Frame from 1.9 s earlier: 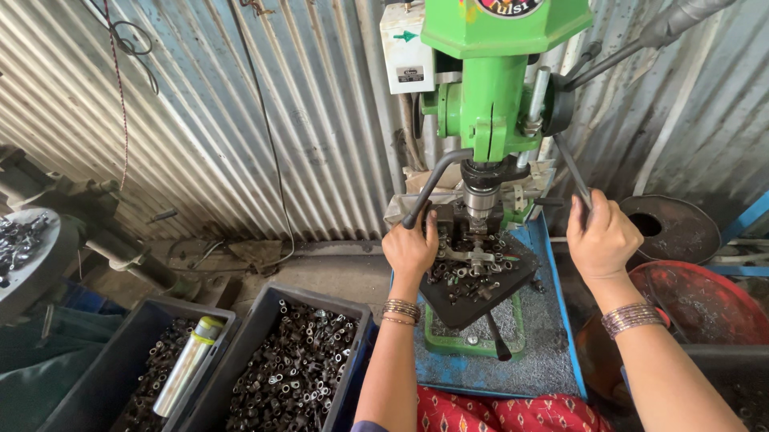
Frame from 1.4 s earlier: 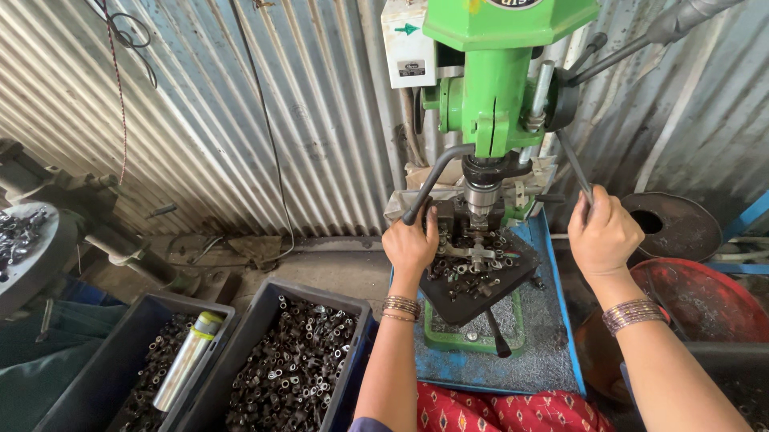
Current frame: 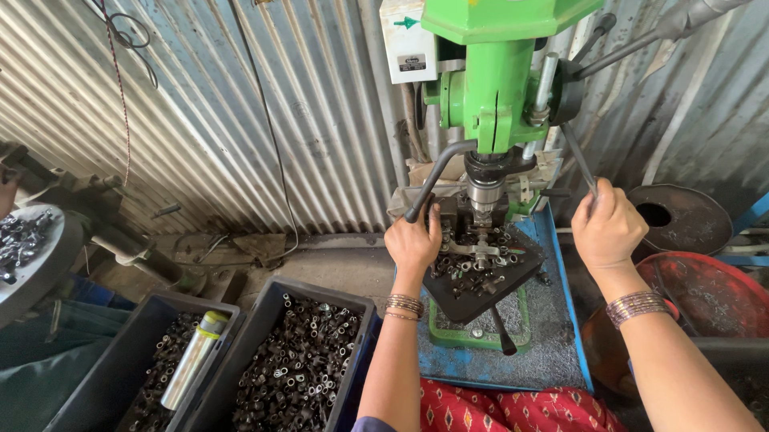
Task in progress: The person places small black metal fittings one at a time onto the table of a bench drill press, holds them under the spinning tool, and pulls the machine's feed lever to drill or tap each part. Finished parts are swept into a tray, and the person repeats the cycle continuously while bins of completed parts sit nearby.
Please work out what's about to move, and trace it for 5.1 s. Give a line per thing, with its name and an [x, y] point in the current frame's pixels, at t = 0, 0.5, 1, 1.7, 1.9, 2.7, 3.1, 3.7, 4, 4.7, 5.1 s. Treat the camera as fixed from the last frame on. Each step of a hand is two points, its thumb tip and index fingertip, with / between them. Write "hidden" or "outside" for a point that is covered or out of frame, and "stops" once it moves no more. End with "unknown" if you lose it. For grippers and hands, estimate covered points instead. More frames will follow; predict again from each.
three-spoke drill press feed lever: [568, 94] [571, 93] [571, 93] [572, 93] [572, 93] [569, 92] [565, 92] [556, 90] stops
metal fixture clamp lever: [467, 250] [468, 250] [468, 249] [469, 249] [469, 250] [467, 251] [425, 255] stops
left hand: [436, 205]/[429, 195] [436, 205]/[430, 194] [436, 205]/[429, 196] [436, 206]/[430, 195] [436, 206]/[429, 198] [434, 218]/[417, 209] [461, 255]/[463, 237] [449, 223]/[467, 211] [446, 224]/[471, 226] [537, 294]/[526, 262] [495, 271]/[484, 252]
right hand: [592, 192]/[600, 179] [592, 191]/[601, 178] [593, 190]/[601, 177] [592, 188]/[601, 180] [589, 187]/[600, 176] [591, 207]/[619, 185] [655, 55]/[685, 49] outside/[692, 1] outside outside outside

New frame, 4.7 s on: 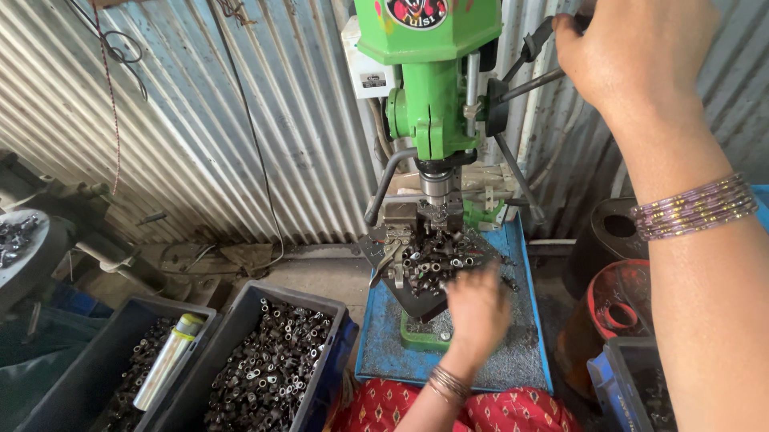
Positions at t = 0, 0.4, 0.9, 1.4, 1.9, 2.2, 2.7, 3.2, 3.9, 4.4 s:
three-spoke drill press feed lever: [499, 107] [499, 107] [501, 106] [501, 106] [502, 105] [503, 106] [504, 105] [507, 107] [524, 108] [529, 108]
metal fixture clamp lever: [390, 259] [390, 259] [390, 259] [390, 259] [390, 259] [390, 259] [390, 259] [431, 252] stops
small black metal fitting: hidden hidden [445, 263] [474, 276] [441, 245] [437, 241] hidden hidden hidden hidden
left hand: [502, 298]/[492, 268] [465, 277]/[455, 259] [464, 279]/[459, 262] [483, 278]/[475, 270] [438, 242]/[443, 233] [434, 232]/[424, 223] [437, 256]/[426, 239] [395, 203]/[386, 187] [406, 204]/[404, 204] [405, 204]/[404, 204]
right hand: [575, 24]/[600, 16] [580, 21]/[602, 19] [586, 22]/[607, 19] [590, 21]/[612, 18] [593, 22]/[613, 19] [594, 23]/[614, 18] [594, 24]/[612, 19] [598, 36]/[615, 33] [533, 213]/[585, 226] [536, 190]/[559, 202]

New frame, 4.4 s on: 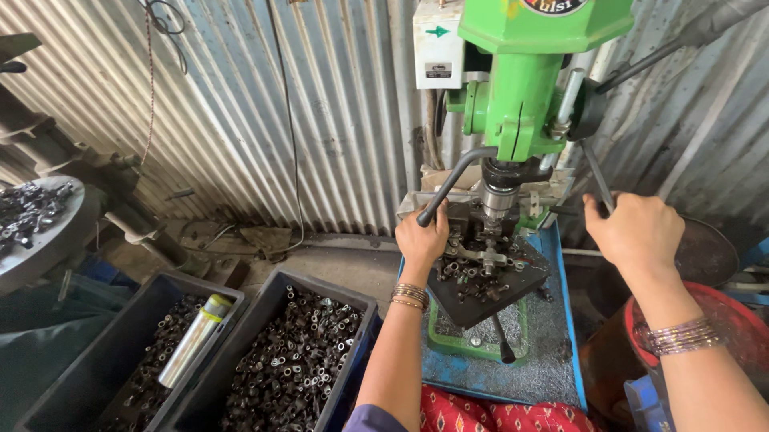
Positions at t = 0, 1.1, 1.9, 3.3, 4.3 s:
left hand: [444, 202]/[441, 201] [440, 202]/[433, 212] stops
right hand: [587, 199]/[610, 214] [578, 195]/[597, 207] [580, 192]/[595, 206] [581, 188]/[597, 206] [589, 189]/[602, 209]

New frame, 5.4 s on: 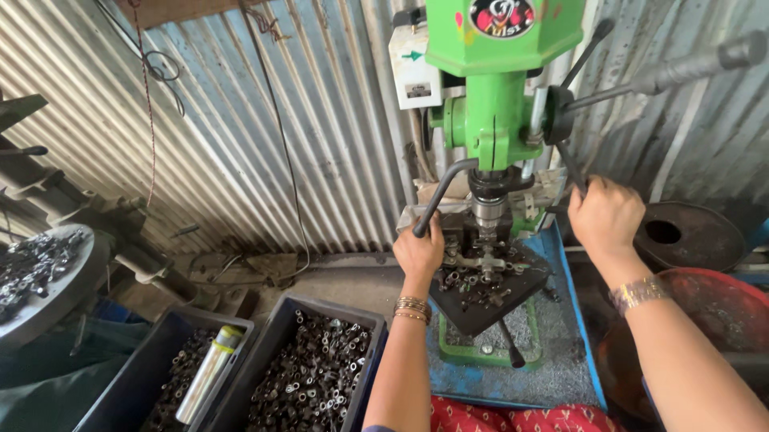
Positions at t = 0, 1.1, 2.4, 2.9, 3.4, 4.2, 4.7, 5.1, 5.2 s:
metal fixture clamp lever: [472, 262] [430, 270] [430, 270] [430, 270] [430, 270] [437, 265] [465, 263] stops
small black metal fitting: hidden hidden [470, 296] [484, 297] [472, 249] hidden hidden hidden hidden
left hand: [436, 215]/[432, 218] [465, 247]/[478, 240] [477, 317]/[473, 294] [494, 302]/[487, 297] [473, 243]/[472, 241] [425, 243]/[419, 234] [437, 220]/[430, 208] stops
right hand: [575, 183]/[589, 189] [609, 80]/[668, 80] [616, 50]/[648, 37] [616, 50]/[654, 39] [621, 49]/[663, 24] [616, 51]/[660, 40] [600, 158]/[649, 182] [575, 204]/[590, 234] [573, 203]/[589, 235]

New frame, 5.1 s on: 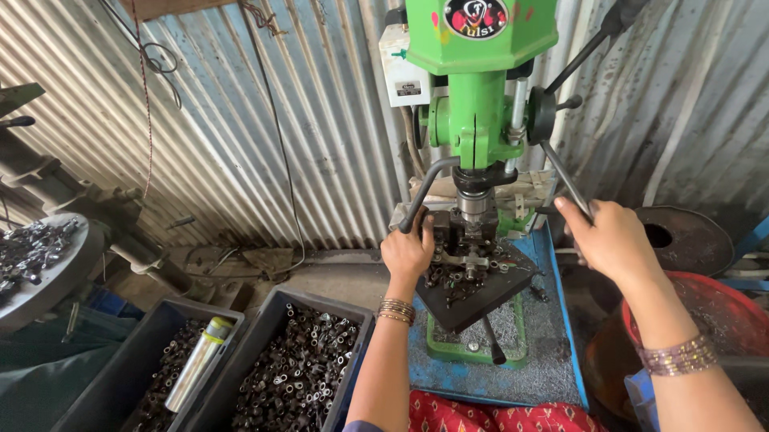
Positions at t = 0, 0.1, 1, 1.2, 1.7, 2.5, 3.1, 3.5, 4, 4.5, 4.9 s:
right hand: [563, 205]/[577, 235] [562, 204]/[577, 236] [555, 198]/[574, 217] [556, 197]/[575, 217] [561, 196]/[576, 215] [565, 196]/[579, 215] [566, 196]/[579, 212] [567, 195]/[578, 211] [566, 194]/[578, 209] [563, 191]/[575, 203] [556, 181]/[567, 189]

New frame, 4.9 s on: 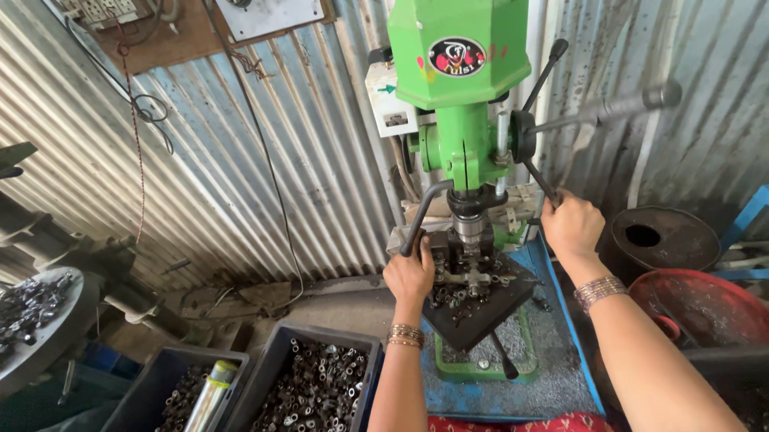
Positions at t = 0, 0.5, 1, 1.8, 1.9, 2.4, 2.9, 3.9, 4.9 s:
metal fixture clamp lever: [459, 277] [419, 276] [422, 288] [422, 288] [422, 288] [422, 288] [422, 288] [457, 276] [457, 277]
small black metal fitting: hidden hidden hidden hidden [479, 274] [476, 266] [464, 261] hidden hidden
left hand: [426, 239]/[419, 232] [452, 278]/[432, 262] [450, 262]/[453, 249] [500, 290]/[503, 276] [506, 292]/[507, 276] [484, 262]/[479, 249] [464, 249]/[462, 244] [429, 236]/[415, 222] [427, 238]/[417, 227]
right hand: [543, 193]/[554, 199] [557, 180]/[602, 190] [552, 121]/[605, 111] [554, 93]/[603, 76] [554, 93]/[604, 75] [556, 90]/[606, 75] [559, 90]/[610, 71] [559, 201]/[595, 202] [550, 209]/[571, 213]

